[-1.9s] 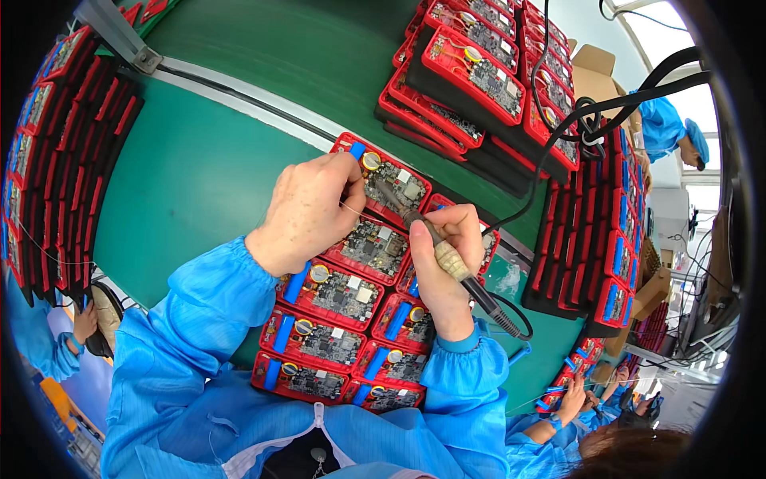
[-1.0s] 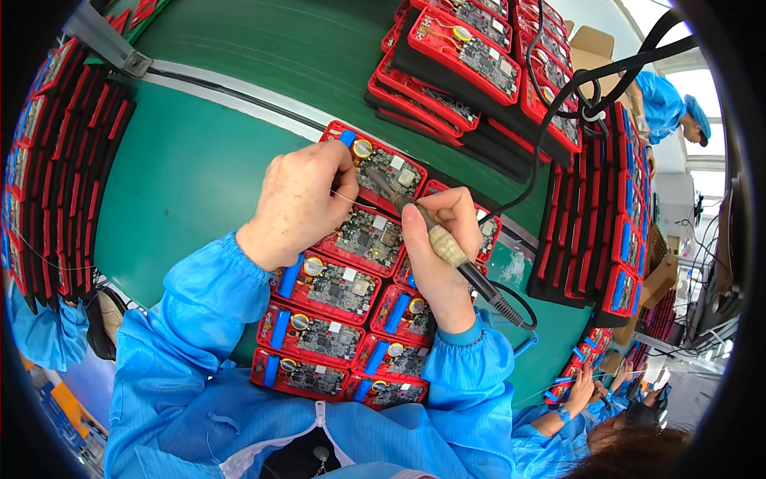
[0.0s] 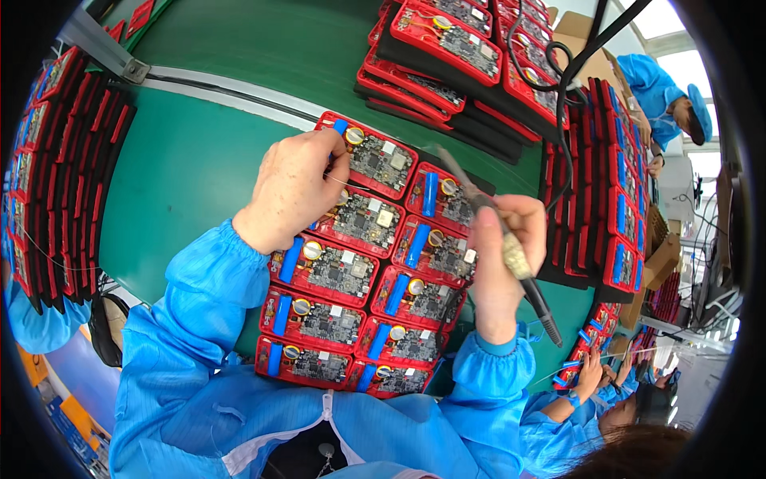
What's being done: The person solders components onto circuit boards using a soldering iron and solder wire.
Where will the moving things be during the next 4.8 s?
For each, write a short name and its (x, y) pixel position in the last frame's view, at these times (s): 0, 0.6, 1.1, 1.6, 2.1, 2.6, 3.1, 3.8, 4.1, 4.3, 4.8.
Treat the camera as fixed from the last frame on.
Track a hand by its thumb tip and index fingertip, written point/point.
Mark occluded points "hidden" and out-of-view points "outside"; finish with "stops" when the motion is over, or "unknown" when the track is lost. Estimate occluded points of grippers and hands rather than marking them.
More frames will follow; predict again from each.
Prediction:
soldering iron: (507, 245) (501, 309) (465, 320) (485, 271) (434, 233) (427, 230) (492, 264) (466, 257) stops
thin solder wire: (337, 181) (262, 248) (205, 234) (395, 204) (382, 222) (387, 221) (374, 210) (384, 200) (386, 190) stops
black tray of red-cased circuit boards: (385, 262) (378, 274) (326, 265) (330, 257) stops
left hand: (342, 160)/(339, 153) (269, 224)/(272, 219) (212, 215)/(218, 203) (392, 190)/(392, 179) (387, 201)/(387, 194) (385, 198)/(385, 195) (378, 188)/(377, 185) (371, 190)/(371, 184) (367, 190)/(369, 182) stops
right hand: (475, 214)/(495, 207) (514, 319)/(504, 309) (474, 322)/(467, 304) (443, 247)/(472, 215) (418, 228)/(413, 209) (425, 223)/(416, 209) (446, 257)/(476, 206) (436, 231)/(450, 226) (434, 230)/(448, 227) (431, 230)/(447, 226) (439, 230)/(451, 228)

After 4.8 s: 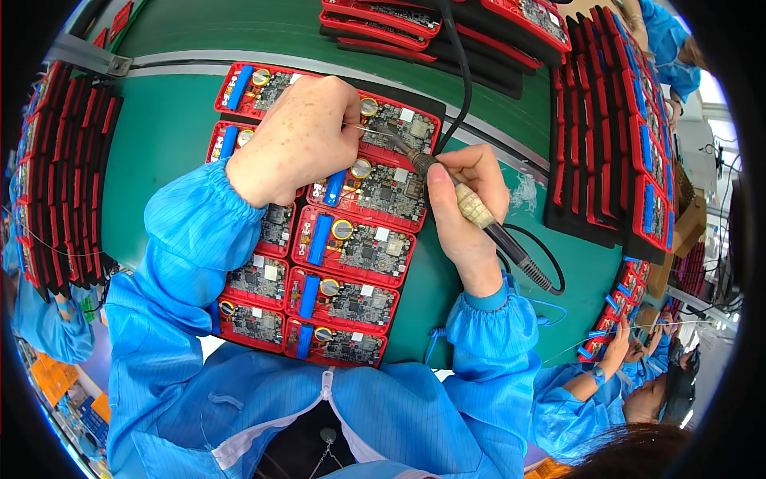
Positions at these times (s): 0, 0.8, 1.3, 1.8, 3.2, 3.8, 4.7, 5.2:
soldering iron: (467, 202) (436, 242) (412, 226) (469, 263) (458, 267) (449, 297) (425, 302) (470, 342)
thin solder wire: (363, 128) (339, 232) (343, 235) (348, 224) (355, 226) (304, 289) (331, 353) (314, 291)
left hand: (340, 128)/(346, 126) (346, 208)/(344, 193) (351, 214)/(351, 203) (353, 197)/(345, 193) (347, 196)/(341, 193) (313, 248)/(314, 239) (348, 325)/(375, 309) (333, 268)/(330, 256)
right hand: (427, 168)/(442, 165) (388, 231)/(397, 207) (393, 225)/(388, 212) (423, 263)/(454, 191) (421, 241)/(443, 233) (396, 291)/(411, 249) (368, 302)/(392, 305) (385, 320)/(446, 335)

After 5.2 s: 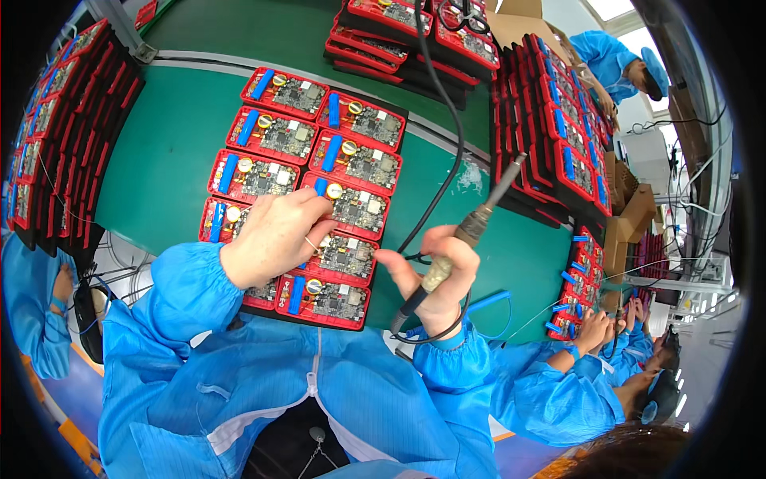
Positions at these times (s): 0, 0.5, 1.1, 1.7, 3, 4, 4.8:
soldering iron: (450, 254) (345, 251) (319, 208) (313, 206) (422, 262) (458, 265) (520, 296)
thin solder wire: (312, 244) hidden hidden hidden (337, 236) (329, 240) (314, 175)
left hand: (330, 224)/(328, 213) (289, 196)/(302, 177) (288, 189)/(289, 171) (291, 193)/(296, 181) (336, 212)/(332, 208) (335, 209)/(330, 206) (390, 206)/(387, 196)
right hand: (378, 251)/(431, 243) (332, 242)/(344, 237) (310, 213)/(319, 205) (304, 210)/(309, 203) (392, 246)/(407, 237) (437, 249)/(449, 240) (529, 293)/(524, 278)

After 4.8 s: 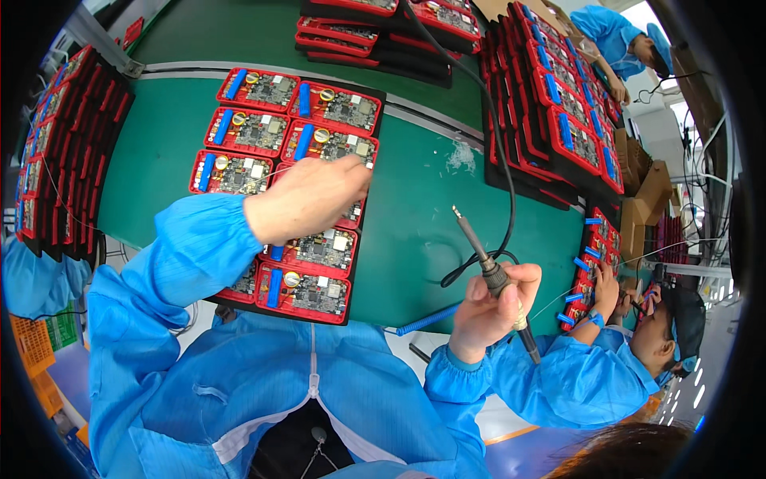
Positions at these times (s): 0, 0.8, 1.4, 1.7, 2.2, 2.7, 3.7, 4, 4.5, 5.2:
soldering iron: (505, 291) (332, 262) (326, 263) (386, 257) (344, 268) (437, 276) (392, 302) (403, 302) (407, 307) (338, 301)
thin solder wire: (281, 171) (276, 284) (284, 282) (294, 278) (293, 280) (313, 301) (325, 287) (326, 288) (274, 314) (290, 336)
left hand: (362, 197)/(358, 187) (286, 262)/(280, 253) (291, 260)/(290, 257) (299, 260)/(298, 257) (301, 261)/(300, 258) (307, 260)/(301, 258) (300, 268)/(298, 259) (305, 258)/(297, 256) (273, 276)/(272, 266) (293, 304)/(290, 297)
right hand: (514, 289)/(513, 271) (321, 272)/(307, 249) (319, 272)/(304, 257) (359, 265)/(355, 254) (330, 275)/(317, 261) (412, 268)/(425, 235) (362, 292)/(374, 277) (371, 290)/(386, 275) (379, 303)/(398, 277) (324, 306)/(318, 301)

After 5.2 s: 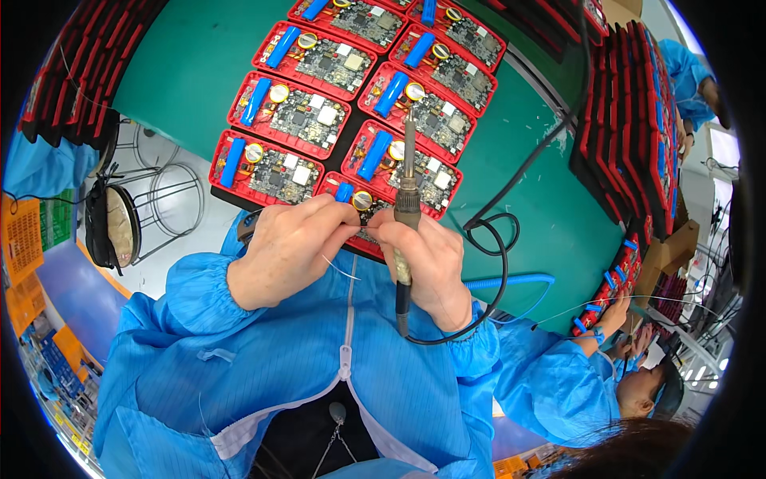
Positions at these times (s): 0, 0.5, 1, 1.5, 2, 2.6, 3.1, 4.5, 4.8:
soldering iron: (405, 239) (529, 259) (455, 301) (446, 300) (461, 302) (457, 304) (504, 298) hidden hidden
thin solder wire: (337, 268) (342, 268) (362, 266) (365, 270) (369, 271) (351, 248) (185, 191) hidden hidden
left hand: (350, 230)/(350, 221) (352, 230)/(350, 224) (346, 229)/(346, 223) (349, 229)/(347, 224) (350, 227)/(348, 224) (344, 250)/(346, 222) (203, 135)/(202, 132) (67, 134)/(75, 118) (55, 156)/(61, 146)
right hand: (383, 240)/(384, 234) (525, 285)/(522, 218) (420, 284)/(442, 266) (413, 282)/(432, 266) (430, 285)/(451, 267) (424, 286)/(444, 269) (496, 290)/(508, 268) unknown

